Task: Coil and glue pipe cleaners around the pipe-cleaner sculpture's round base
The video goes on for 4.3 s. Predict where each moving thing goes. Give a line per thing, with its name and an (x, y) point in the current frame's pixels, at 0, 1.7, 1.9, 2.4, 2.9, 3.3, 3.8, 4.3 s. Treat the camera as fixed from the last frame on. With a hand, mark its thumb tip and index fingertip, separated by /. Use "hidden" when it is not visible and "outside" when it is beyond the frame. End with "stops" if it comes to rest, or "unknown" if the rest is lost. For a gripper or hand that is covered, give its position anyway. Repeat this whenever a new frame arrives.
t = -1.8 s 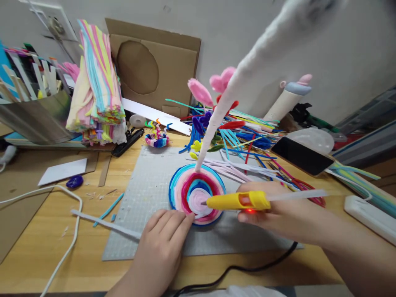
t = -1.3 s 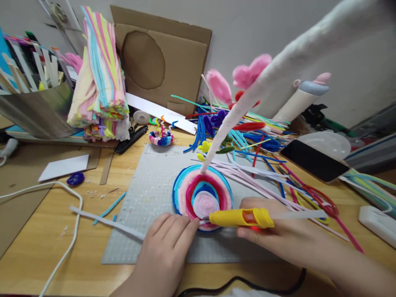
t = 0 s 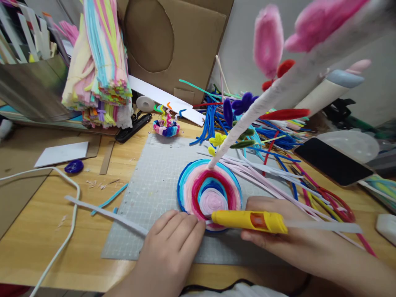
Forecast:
yellow hot glue gun: (255, 220) (246, 211) (245, 208) (248, 210) (243, 208) (243, 195) (234, 190) (226, 185)
right hand: (238, 231)/(245, 232) (230, 220)/(230, 222) (229, 219)/(234, 221) (232, 218)/(234, 220) (229, 216)/(236, 220) (229, 206)/(231, 208) unknown

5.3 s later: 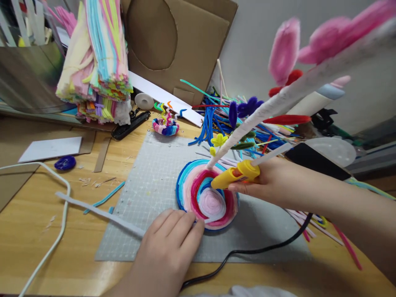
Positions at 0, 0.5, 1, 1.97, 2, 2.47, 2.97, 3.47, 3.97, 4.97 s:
yellow hot glue gun: (237, 173) (234, 176) (237, 174) (263, 190) (263, 192) (288, 208) (297, 225) stops
pale lavender pipe cleaner: (108, 216) (109, 216) (108, 215) (112, 214) (112, 214) (115, 216) (141, 217) (146, 218) (149, 227) (140, 199)
left hand: (194, 236)/(206, 223) (193, 234)/(206, 222) (192, 234)/(207, 223) (193, 233)/(206, 222) (193, 233)/(206, 222) (185, 230)/(200, 222) (161, 230)/(172, 215) (140, 233)/(139, 212) (177, 238)/(169, 221) (166, 196)/(168, 201)
right hand: (229, 185)/(230, 181) (227, 188)/(227, 184) (230, 187)/(232, 185) (252, 202)/(243, 200) (252, 203)/(244, 201) (284, 207)/(282, 233) (299, 220)/(309, 240) (235, 242)/(211, 228) (234, 242)/(209, 228) (215, 245)/(199, 219)

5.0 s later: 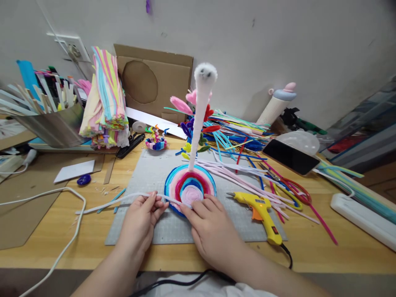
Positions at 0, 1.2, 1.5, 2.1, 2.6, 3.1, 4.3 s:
pale lavender pipe cleaner: (135, 196) (138, 176) (144, 173) (156, 173) (155, 173) (153, 172) (204, 202)
left hand: (156, 195)/(156, 197) (173, 178)/(170, 181) (177, 188)/(176, 186) (176, 221)/(182, 206) (177, 226)/(187, 208) (189, 228)/(189, 209) (188, 224)/(188, 205)
right hand: (191, 226)/(179, 207) (189, 227)/(180, 205) (189, 227)/(180, 205) (192, 226)/(181, 209) (194, 227)/(183, 210) (167, 183)/(162, 165) unknown

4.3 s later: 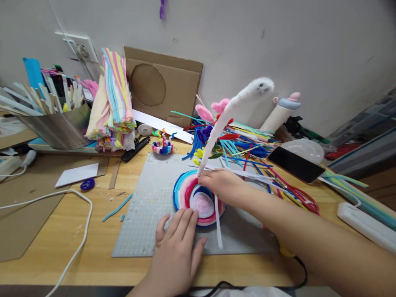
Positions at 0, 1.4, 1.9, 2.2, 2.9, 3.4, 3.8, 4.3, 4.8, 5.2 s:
pale lavender pipe cleaner: (217, 210) (225, 228) (237, 221) (234, 234) (240, 246) (239, 242) (243, 249) (238, 250) stops
left hand: (202, 234)/(201, 213) (196, 206)/(200, 212) (190, 204)/(202, 193) (194, 203)/(204, 193) (223, 238)/(216, 197) (217, 223)/(216, 196) (215, 222)/(216, 197) (210, 221)/(216, 204) (204, 216)/(206, 208) (177, 189)/(178, 185)

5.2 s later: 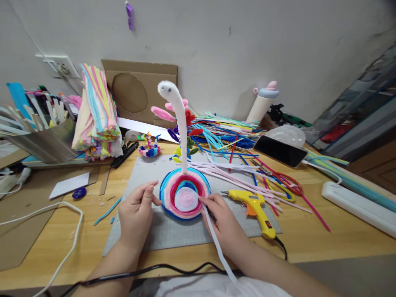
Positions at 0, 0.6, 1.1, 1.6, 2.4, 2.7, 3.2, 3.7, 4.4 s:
pale lavender pipe cleaner: (215, 238) (212, 241) (207, 237) (197, 248) (192, 229) (191, 231) (226, 208) (222, 232) (209, 202)
pale lavender pipe cleaner: (230, 166) (230, 166) (230, 166) (230, 166) (226, 164) (225, 164) (361, 124) (298, 193) (243, 253)
left hand: (157, 188)/(160, 185) (177, 217)/(184, 210) (178, 215)/(184, 214) (198, 229)/(210, 221) (201, 237)/(207, 224) (198, 238)/(206, 225) (197, 241)/(219, 243) (231, 243)/(244, 244) (216, 212)/(216, 223)
right hand: (204, 211)/(194, 199) (204, 211)/(194, 198) (205, 212)/(195, 200) (205, 217)/(196, 208) (210, 160)/(214, 161) (213, 151)/(211, 154) (252, 139)/(251, 137) unknown

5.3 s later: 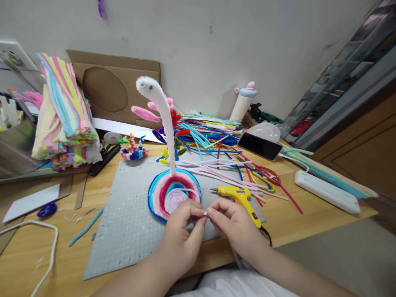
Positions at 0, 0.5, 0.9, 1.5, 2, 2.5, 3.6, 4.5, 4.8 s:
pale lavender pipe cleaner: (235, 254) (237, 255) (247, 256) (250, 250) (244, 250) (238, 251) (224, 241) (223, 239) (247, 247)
left hand: (204, 216)/(204, 218) (200, 225)/(211, 218) (206, 229)/(215, 223) (209, 233)/(215, 233) (211, 240)/(217, 241) (212, 239)/(218, 240) (211, 245)/(219, 246) (213, 239)/(217, 240) (216, 239)/(216, 243)
right hand: (206, 208)/(210, 220) (205, 215)/(211, 220) (214, 224)/(217, 227) (217, 227)/(219, 238) (224, 251)/(231, 260) (220, 238)/(227, 244) (223, 245)/(231, 248) (225, 241)/(233, 248) (231, 210)/(234, 213)

